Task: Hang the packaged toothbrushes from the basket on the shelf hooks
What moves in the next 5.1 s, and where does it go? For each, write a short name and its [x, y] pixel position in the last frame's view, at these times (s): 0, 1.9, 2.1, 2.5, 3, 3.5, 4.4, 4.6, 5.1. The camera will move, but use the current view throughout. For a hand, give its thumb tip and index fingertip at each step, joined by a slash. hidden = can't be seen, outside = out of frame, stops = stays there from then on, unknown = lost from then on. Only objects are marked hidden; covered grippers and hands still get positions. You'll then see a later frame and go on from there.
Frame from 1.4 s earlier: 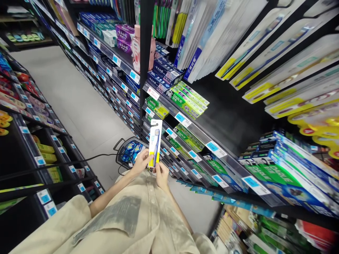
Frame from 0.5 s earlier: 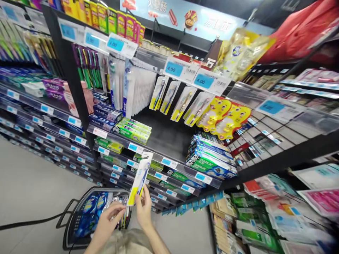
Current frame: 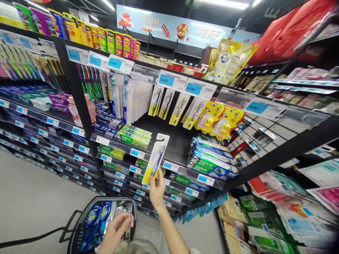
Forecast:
blue toothbrush in white and yellow pack: [155, 159] [156, 102] [153, 103] [144, 107] hidden hidden hidden hidden hidden
toothbrush in white and blue pack: hidden hidden hidden hidden hidden hidden [122, 218] [116, 220] [53, 248]
left hand: [130, 218]/[132, 219] [124, 221]/[126, 222] [124, 223]/[126, 223] [128, 226]/[131, 228] [118, 245]/[122, 244] outside outside outside [64, 245]/[70, 245]
right hand: [151, 176]/[155, 165] [152, 106]/[154, 105] unknown

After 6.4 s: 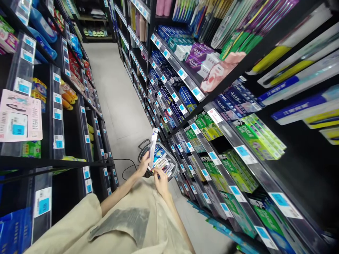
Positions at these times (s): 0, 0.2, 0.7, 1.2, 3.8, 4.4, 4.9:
toothbrush in white and blue pack: [153, 148] [151, 148] [151, 147] [153, 149] [270, 125] [278, 125] [295, 91]
left hand: [153, 159]/[154, 154] [148, 152]/[154, 155] [150, 153]/[153, 151] [154, 157]/[150, 154] [157, 168]/[155, 166] stops
right hand: [156, 172]/[151, 169] [153, 173]/[148, 172] [151, 174]/[147, 172] [153, 171]/[149, 168] [283, 130]/[302, 124] [294, 130]/[314, 123] [311, 94]/[329, 84]

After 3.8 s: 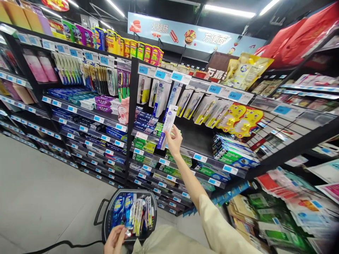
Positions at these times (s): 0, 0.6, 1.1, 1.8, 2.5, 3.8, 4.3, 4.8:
toothbrush in white and blue pack: [167, 128] [169, 126] [162, 110] [160, 105] [159, 101] stops
left hand: [125, 228]/[124, 227] [127, 227]/[125, 227] [128, 228]/[126, 227] [124, 233]/[122, 233] [121, 240]/[120, 238] [124, 227]/[129, 227] [123, 227]/[125, 231] [138, 251]/outside
right hand: [165, 131]/[170, 123] [167, 129]/[172, 121] [159, 114]/[163, 106] unknown

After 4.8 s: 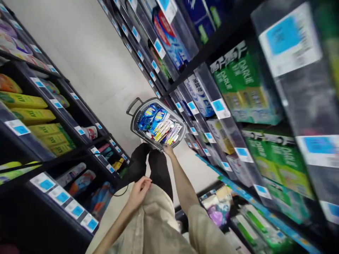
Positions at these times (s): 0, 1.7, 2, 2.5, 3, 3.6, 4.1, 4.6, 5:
pale toothbrush in white and yellow pack: hidden hidden [167, 157] [234, 216] outside outside outside hidden hidden
left hand: [150, 181]/[151, 182] [149, 174]/[149, 176] [157, 181]/[155, 178] outside/[197, 229] outside outside outside outside outside

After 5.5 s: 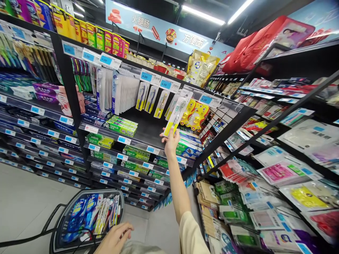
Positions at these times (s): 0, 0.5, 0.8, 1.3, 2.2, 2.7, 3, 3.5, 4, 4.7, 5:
pale toothbrush in white and yellow pack: [177, 114] [176, 112] [174, 110] [173, 107] hidden hidden hidden hidden hidden [174, 108] [174, 108]
purple-blue toothbrush in white and yellow pack: hidden hidden hidden hidden hidden hidden hidden hidden [103, 227] [101, 189] [103, 198]
right hand: [173, 126]/[171, 128] [173, 124]/[168, 126] [173, 117]/[167, 119] [171, 112]/[167, 117] [115, 175]/[115, 174] [106, 224]/[104, 224] [108, 233]/[107, 230] [107, 230]/[109, 228] [103, 234]/[103, 239] [103, 214]/[107, 209] [104, 227]/[113, 219]

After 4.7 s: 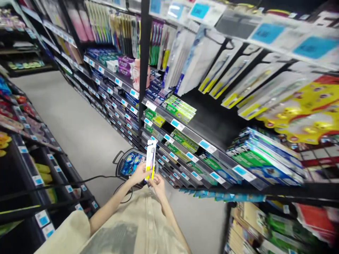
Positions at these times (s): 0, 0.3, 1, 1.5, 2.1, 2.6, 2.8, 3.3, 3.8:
purple-blue toothbrush in white and yellow pack: [151, 159] [152, 168] [152, 165] [158, 166] [236, 102] [232, 86] [233, 82] [235, 78] [234, 76]
left hand: [154, 172]/[152, 166] [156, 181]/[156, 174] [156, 180]/[154, 170] [157, 177]/[158, 173] [157, 182]/[158, 181] [153, 180]/[154, 179] [152, 180]/[152, 179] [151, 180]/[151, 180] [156, 182]/[156, 183]
right hand: [150, 178]/[152, 175] [149, 188]/[155, 185] [150, 182]/[150, 180] [157, 173]/[157, 175] [228, 110]/[223, 109] [229, 88]/[223, 93] [232, 81]/[227, 88] [230, 79]/[226, 88] [207, 110]/[209, 105]

